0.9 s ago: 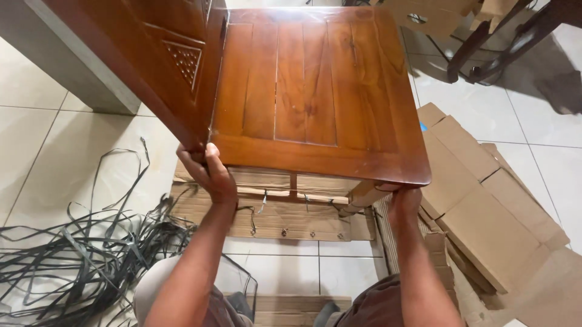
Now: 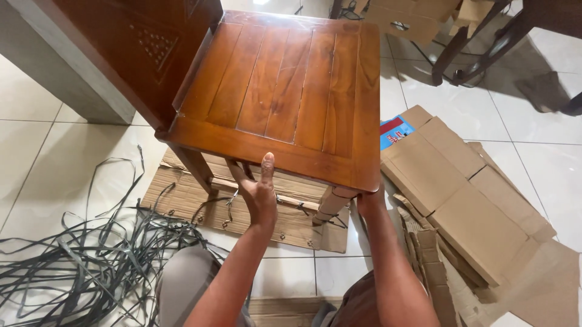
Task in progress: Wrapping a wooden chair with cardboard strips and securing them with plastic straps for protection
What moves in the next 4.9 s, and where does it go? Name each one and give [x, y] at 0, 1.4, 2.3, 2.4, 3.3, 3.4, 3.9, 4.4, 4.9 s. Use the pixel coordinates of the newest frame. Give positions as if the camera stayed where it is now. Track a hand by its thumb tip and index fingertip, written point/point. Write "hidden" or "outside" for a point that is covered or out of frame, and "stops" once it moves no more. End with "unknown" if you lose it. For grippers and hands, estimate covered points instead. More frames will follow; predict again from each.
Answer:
polished wooden chair: [277, 91] [277, 96] [278, 96] [276, 95] [265, 100] [266, 99] [265, 102] [266, 93] [278, 95]
flat cardboard mat: [255, 189] [250, 183] [250, 184] [251, 183] [246, 188] [246, 187] [246, 187] [245, 176] [259, 176]
left hand: [271, 156]/[224, 153] [234, 132]/[215, 124] [267, 150]/[239, 154] [266, 148]/[237, 150] [262, 184]/[229, 169] [280, 196]/[230, 178] [294, 200]/[229, 178] [271, 184]/[217, 159] [237, 181]/[204, 145]
right hand: [379, 197]/[382, 185] [325, 176]/[320, 167] [321, 172]/[311, 168] [321, 169]/[312, 167] [349, 151]/[326, 156] [354, 145]/[330, 148] [344, 117]/[335, 122] [332, 112]/[319, 119] [331, 136]/[328, 139]

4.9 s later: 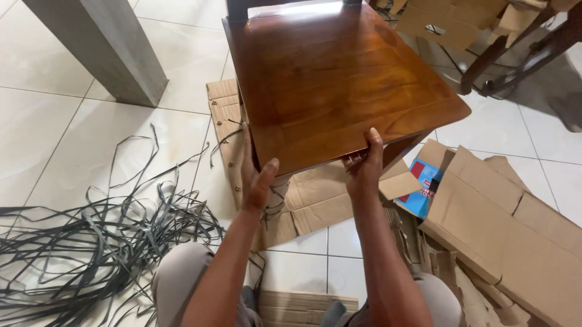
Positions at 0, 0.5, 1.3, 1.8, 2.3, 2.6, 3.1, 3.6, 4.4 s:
polished wooden chair: [329, 80] [350, 82] [340, 85] [315, 79] [304, 87] [301, 93] [298, 92] [315, 75] [315, 80]
flat cardboard mat: [300, 159] [320, 157] [322, 159] [307, 164] [302, 173] [298, 177] [295, 178] [305, 166] [308, 170]
left hand: [280, 161]/[249, 122] [268, 146]/[255, 123] [250, 137]/[232, 126] [196, 108]/[185, 99] [176, 101]/[176, 93] [169, 93]/[171, 83] [294, 141]/[253, 129] [286, 109]/[257, 93] [280, 132]/[269, 110]
right hand: [374, 128]/[368, 131] [428, 148]/[415, 152] [427, 154]/[422, 150] [390, 164]/[385, 158] [381, 187]/[376, 174] [371, 204]/[368, 188] [346, 205]/[347, 203] [321, 188]/[333, 179] [306, 191]/[322, 180]

